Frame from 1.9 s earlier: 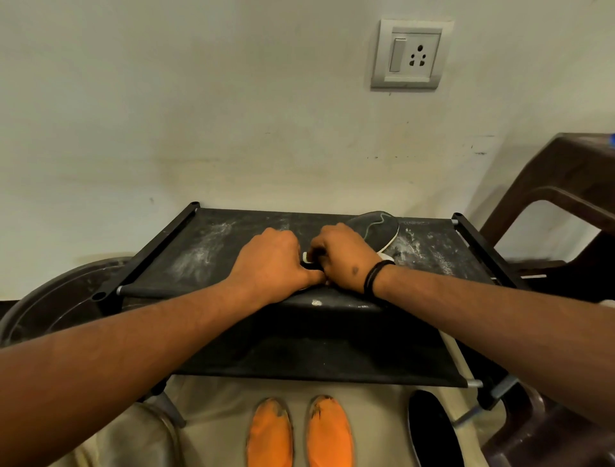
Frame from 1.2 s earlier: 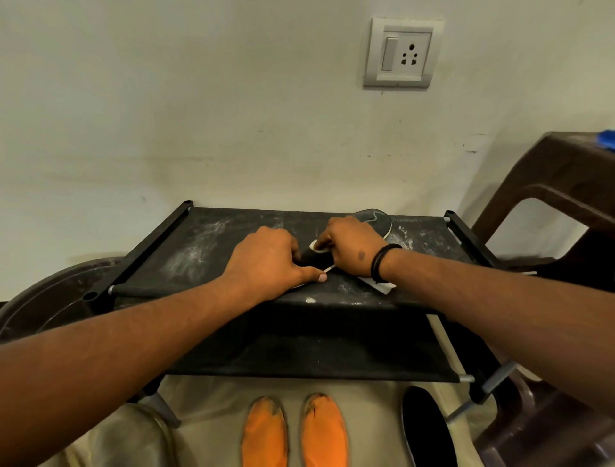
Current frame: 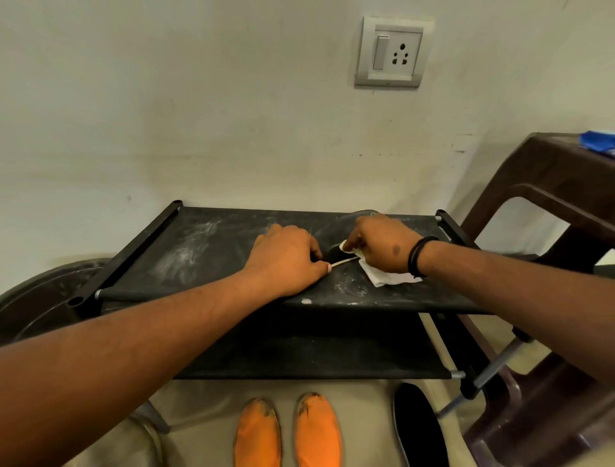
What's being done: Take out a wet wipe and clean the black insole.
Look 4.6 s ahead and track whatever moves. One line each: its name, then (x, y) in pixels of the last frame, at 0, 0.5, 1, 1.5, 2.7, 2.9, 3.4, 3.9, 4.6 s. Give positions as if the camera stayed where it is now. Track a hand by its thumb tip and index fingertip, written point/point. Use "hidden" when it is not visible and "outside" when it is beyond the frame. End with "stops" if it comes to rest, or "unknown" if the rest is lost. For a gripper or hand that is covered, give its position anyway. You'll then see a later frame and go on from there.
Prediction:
white wet wipe: (381, 275) (382, 277) (327, 266) (381, 281) (306, 256) (308, 267) (371, 279) (374, 286) (371, 276)
black insole with white edge: (331, 253) (333, 254) (320, 252) (328, 258) (309, 260) (306, 257) (313, 254) (305, 262) (316, 255)
left hand: (333, 263)/(324, 258) (329, 263)/(323, 258) (326, 267)/(317, 268) (321, 275)/(316, 271) (320, 271)/(290, 273) (320, 271)/(289, 272) (321, 268)/(293, 277) stops
right hand: (354, 247)/(339, 247) (359, 244)/(347, 248) (338, 255)/(324, 260) (345, 245)/(331, 248) (317, 250)/(311, 252) (317, 262)/(307, 263) (318, 240)/(311, 237) (317, 249)/(306, 253) (336, 246)/(322, 248)

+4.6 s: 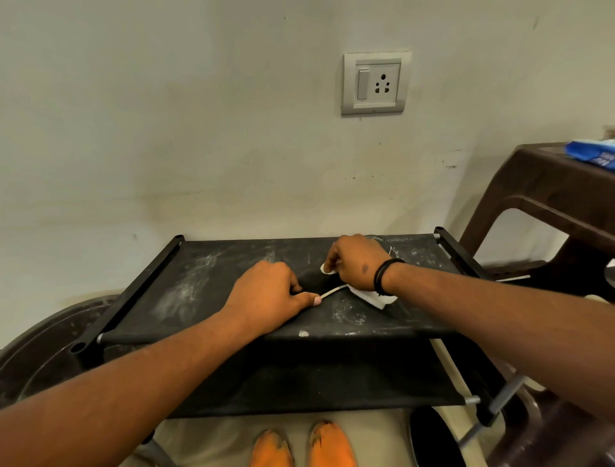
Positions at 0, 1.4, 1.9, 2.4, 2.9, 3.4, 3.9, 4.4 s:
white wet wipe: (373, 298) (375, 297) (382, 287) (370, 291) (359, 294) (339, 303) stops
black insole with white edge: (315, 280) (321, 276) (321, 275) (318, 278) (317, 278) (310, 281) (304, 287) (308, 282)
left hand: (319, 294)/(295, 304) (320, 292)/(298, 297) (321, 292)/(300, 292) (321, 293)/(295, 298) (320, 294)/(291, 299) (320, 294)/(291, 299) (319, 293)/(289, 303) (319, 292)/(287, 305)
right hand: (336, 270)/(322, 272) (365, 277)/(354, 282) (381, 265)/(368, 268) (366, 268)/(354, 269) (351, 273)/(341, 276) (331, 285)/(319, 288) (323, 278)/(312, 276) (318, 279)/(312, 276)

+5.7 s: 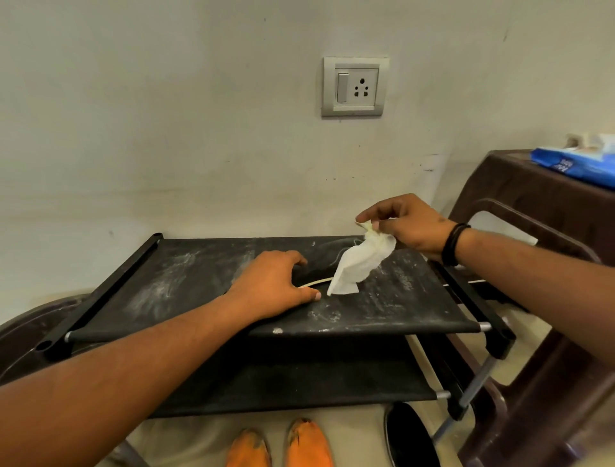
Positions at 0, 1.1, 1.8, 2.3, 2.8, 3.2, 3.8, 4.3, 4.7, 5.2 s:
white wet wipe: (360, 260) (379, 294) (335, 293) (335, 290) (400, 273) (392, 273) (327, 294) (372, 300) (370, 298) (352, 295)
black insole with white edge: (309, 271) (308, 288) (307, 290) (306, 291) (306, 291) (304, 291) (304, 292) (311, 287) stops
left hand: (317, 289)/(306, 258) (330, 302)/(315, 291) (328, 302)/(317, 281) (328, 302)/(317, 282) (328, 302)/(316, 294) (324, 301)/(311, 300) (328, 301)/(317, 285) (330, 301)/(308, 295) (328, 302)/(296, 299) (326, 304)/(282, 305)
right hand: (377, 224)/(360, 219) (346, 274)/(331, 285) (339, 291)/(344, 299) (344, 281)/(337, 286) (330, 292)/(323, 292) (327, 294)/(328, 296) (332, 291)/(345, 296) (338, 274)/(339, 281) (337, 272)/(334, 278) (328, 275)/(323, 281)

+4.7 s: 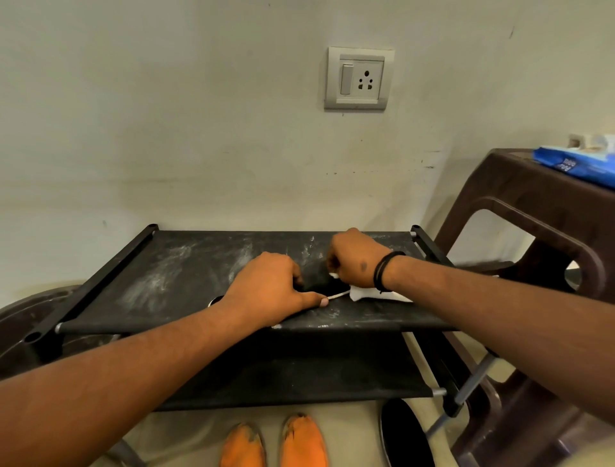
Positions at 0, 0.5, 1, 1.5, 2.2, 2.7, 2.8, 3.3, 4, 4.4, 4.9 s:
white wet wipe: (370, 294) (352, 291) (352, 293) (352, 295) (350, 290) (373, 295) (373, 293) (455, 302) (337, 276) hidden hidden
left hand: (329, 298)/(296, 294) (326, 299)/(281, 300) (323, 299)/(281, 296) (327, 299)/(281, 297) (327, 296)/(283, 296) (328, 297)/(280, 301) (329, 298)/(281, 300) (336, 292)/(313, 267) (326, 297)/(320, 278) (327, 297)/(316, 281) (327, 298)/(317, 284)
right hand: (337, 267)/(334, 273) (328, 270)/(323, 276) (322, 279)/(309, 285) (319, 269)/(304, 267) (307, 266)/(297, 264) (337, 282)/(324, 266) (345, 283)/(334, 261) (384, 271)/(374, 269) (336, 277)/(326, 281) (338, 276)/(324, 282) (335, 287)/(325, 296)

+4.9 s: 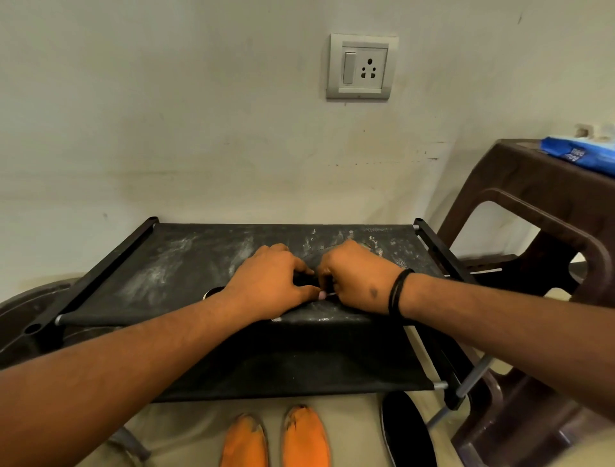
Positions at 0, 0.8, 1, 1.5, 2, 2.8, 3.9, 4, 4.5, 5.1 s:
white wet wipe: hidden (384, 300) (389, 285) (347, 262) (386, 282) (393, 280) (414, 284) (408, 285) (399, 278) (371, 294)
right hand: (336, 280)/(326, 288) (349, 269)/(348, 275) (357, 257)/(345, 254) (346, 263)/(337, 257) (357, 251)/(344, 246) (362, 249)/(352, 246) (375, 265)/(369, 270) (372, 266)/(363, 268) (369, 254)/(363, 250) (342, 276)/(338, 273)

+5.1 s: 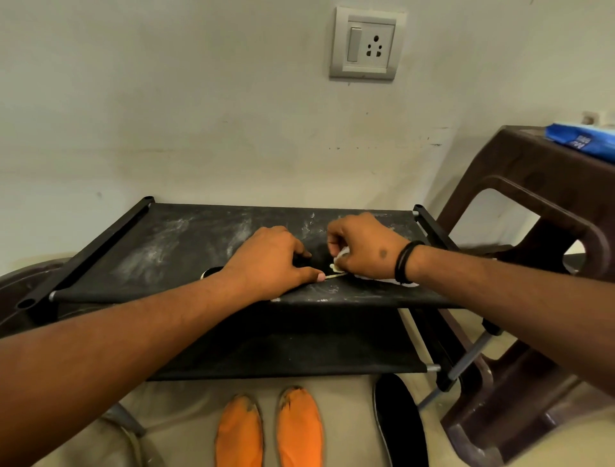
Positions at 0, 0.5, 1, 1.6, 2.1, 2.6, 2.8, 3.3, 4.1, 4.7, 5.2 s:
white wet wipe: (370, 278) (382, 277) (383, 272) (386, 279) (359, 273) (356, 268) (356, 276) (361, 257) (381, 253) (382, 258) (379, 265)
left hand: (325, 270)/(312, 250) (326, 270)/(309, 251) (327, 271)/(304, 259) (324, 274)/(276, 272) (324, 271)/(279, 271) (324, 269)/(275, 271) (323, 269)/(281, 269) (325, 269)/(275, 269) stops
right hand: (341, 259)/(337, 256) (346, 255)/(345, 249) (345, 239)/(341, 236) (328, 241)/(325, 245) (313, 243)/(309, 242) (322, 229)/(313, 219) (297, 248)/(290, 233) (349, 228)/(342, 216) (390, 219)/(380, 217) (358, 225)/(354, 219) (354, 232)/(360, 234)

